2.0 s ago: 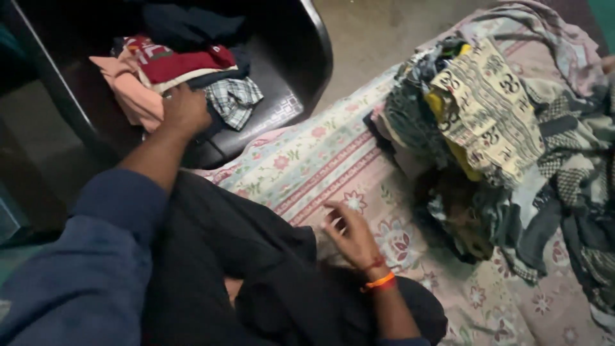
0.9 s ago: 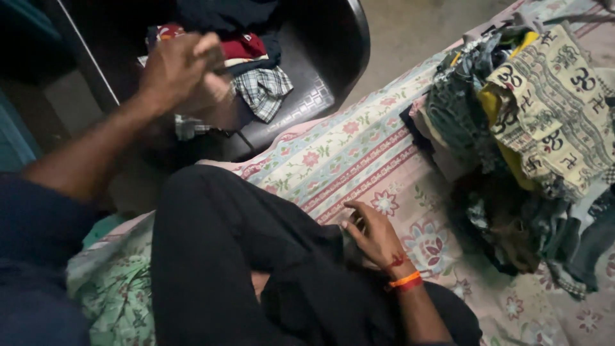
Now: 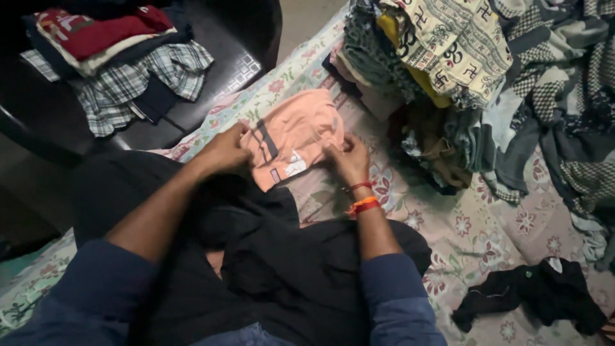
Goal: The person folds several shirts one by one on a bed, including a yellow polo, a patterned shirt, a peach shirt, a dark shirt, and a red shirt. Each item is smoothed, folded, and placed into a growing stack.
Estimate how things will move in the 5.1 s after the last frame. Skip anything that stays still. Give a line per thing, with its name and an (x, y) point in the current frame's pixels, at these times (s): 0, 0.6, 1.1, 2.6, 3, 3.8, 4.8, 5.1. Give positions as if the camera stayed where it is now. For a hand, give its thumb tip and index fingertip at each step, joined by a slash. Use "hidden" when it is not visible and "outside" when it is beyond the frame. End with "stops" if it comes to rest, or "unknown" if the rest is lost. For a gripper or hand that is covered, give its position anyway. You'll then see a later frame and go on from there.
peach T-shirt with dark stripes: (293, 137) (300, 161) (364, 137) (305, 158) (294, 159) (289, 168) (283, 170) (293, 160)
left hand: (249, 155)/(247, 131) (321, 168)/(330, 153) (323, 113)/(341, 89) (219, 148)/(218, 126) (240, 231)/(240, 220) (223, 215)/(209, 216) (212, 227)/(219, 218) (219, 184)/(223, 185)
right hand: (327, 142)/(335, 135) (339, 162)/(341, 154) (419, 160)/(424, 144) (259, 226)/(254, 209) (353, 228)/(355, 216) (365, 227)/(365, 223) (391, 228)/(383, 220) (390, 207)/(385, 200)

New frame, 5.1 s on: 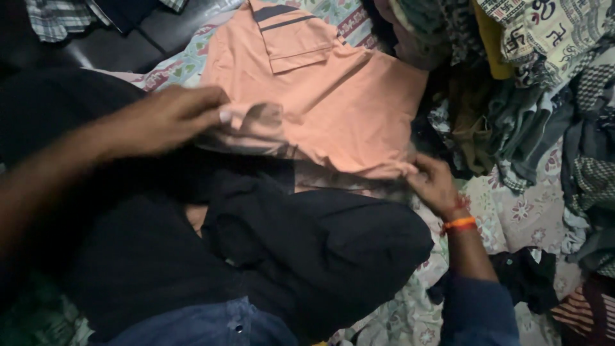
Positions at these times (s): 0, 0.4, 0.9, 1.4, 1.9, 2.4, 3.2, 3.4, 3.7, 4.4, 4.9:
peach T-shirt with dark stripes: (315, 101) (322, 91) (324, 99) (320, 104) (314, 109) (311, 120) (314, 103) (310, 99) (323, 96) (307, 87) (305, 89)
left hand: (223, 117)/(227, 117) (241, 86)/(238, 54) (218, 89)/(224, 25) (290, 68)/(295, 41) (251, 75)/(265, 51) (275, 47)/(273, 22) (263, 46)/(270, 2) (273, 102)/(292, 58) (310, 91)/(324, 59) (414, 110)/(417, 103) (414, 123)/(412, 118)
right hand: (405, 173)/(401, 164) (397, 156)/(403, 147) (396, 159)/(419, 148) (405, 81)/(401, 59) (418, 120)/(426, 122) (400, 121)/(405, 117) (404, 123)/(408, 118) (409, 122)/(409, 117) (425, 152)/(433, 145) (398, 158)/(406, 146) (394, 169)/(399, 168)

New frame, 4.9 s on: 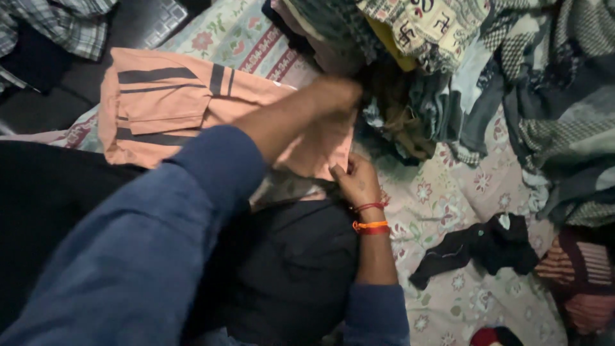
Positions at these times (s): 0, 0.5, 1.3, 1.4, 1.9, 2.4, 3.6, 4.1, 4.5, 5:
peach T-shirt with dark stripes: (231, 108) (213, 98) (205, 93) (205, 94) (240, 126) (209, 112) (233, 108) (244, 107) stops
left hand: (350, 116)/(348, 111) (329, 88)/(333, 96) (313, 98)/(324, 93) (323, 96)/(331, 92) (303, 81)/(318, 79) (160, 82)/(163, 74) (189, 66)/(179, 44) (224, 155)/(220, 95) (174, 115)/(157, 76) (196, 123)/(195, 125)
right hand: (335, 166)/(343, 164) (284, 155)/(297, 134) (298, 154)/(310, 148) (311, 154)/(318, 151) (299, 156)/(310, 140) (148, 155)/(148, 118) (305, 113)/(314, 91) (242, 153)/(278, 117) (283, 140)/(317, 125) (281, 127)/(276, 125)

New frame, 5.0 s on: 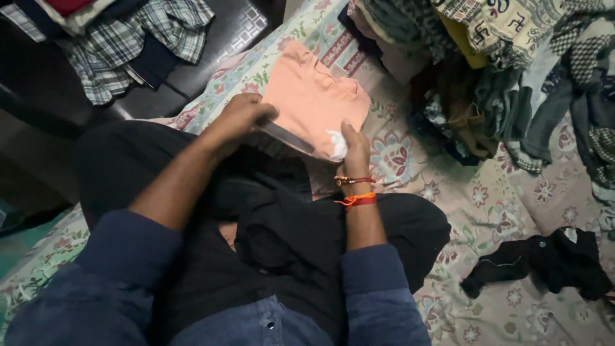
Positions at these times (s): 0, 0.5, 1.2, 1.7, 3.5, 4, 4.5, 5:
peach T-shirt with dark stripes: (312, 101) (303, 112) (297, 124) (360, 153) outside stops
dark navy shorts: hidden hidden hidden hidden outside outside (273, 104) (286, 111)
left hand: (273, 111)/(271, 115) (250, 88)/(284, 93) (272, 93)/(313, 90) (350, 165)/(353, 111) outside outside (243, 100)/(215, 60) (246, 79)/(228, 44)
right hand: (344, 122)/(338, 121) (357, 137)/(354, 117) (313, 156)/(348, 111) (395, 127)/(389, 101) (261, 171)/(261, 144) (304, 118)/(308, 96) (319, 132)/(333, 112) (301, 218)/(311, 145)

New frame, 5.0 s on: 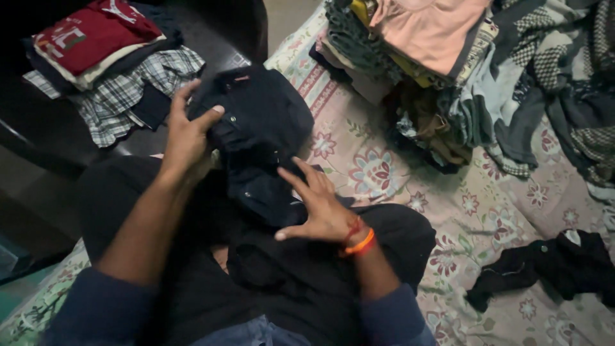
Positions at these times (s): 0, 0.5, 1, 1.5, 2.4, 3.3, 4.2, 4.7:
dark navy shorts: (261, 139) (260, 134) (308, 112) (293, 123) (290, 113) (284, 120) (285, 134) (275, 102)
left hand: (221, 114)/(204, 86) (215, 139)/(228, 87) (279, 84)/(271, 59) (281, 89)/(289, 62) (234, 127)/(238, 104) (247, 171)/(252, 149) (243, 187)/(245, 169) (219, 75)/(215, 71)
right hand: (281, 238)/(284, 168) (324, 199)/(308, 176) (419, 136)/(415, 130) (370, 160)/(386, 136) (258, 194)/(250, 168) (299, 203)/(310, 175) (356, 197)/(347, 187) (316, 63)/(329, 41)

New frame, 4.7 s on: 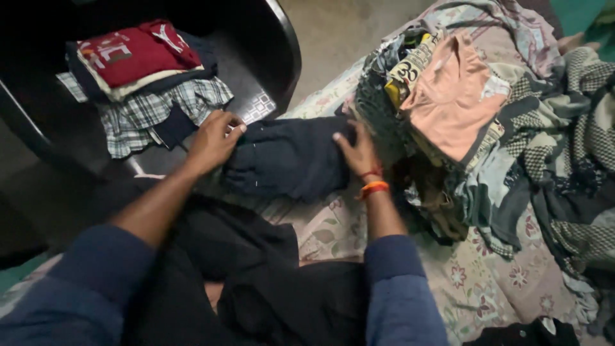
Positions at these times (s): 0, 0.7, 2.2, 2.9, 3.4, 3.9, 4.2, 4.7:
dark navy shorts: (288, 159) (311, 158) (305, 184) (275, 156) (286, 161) (491, 173) (462, 91) (456, 84)
left hand: (248, 131)/(243, 124) (273, 140)/(268, 124) (305, 173)/(308, 157) (266, 150)/(249, 126) (270, 152)/(272, 153) (298, 207)/(299, 192) (287, 210)/(289, 193) (234, 150)/(230, 138)
right hand: (336, 135)/(350, 119) (375, 165)/(379, 153) (353, 196)/(355, 183) (265, 169)/(273, 142) (274, 173)/(299, 147) (486, 199)/(524, 194) (436, 122)/(469, 84) (421, 142)/(436, 127)

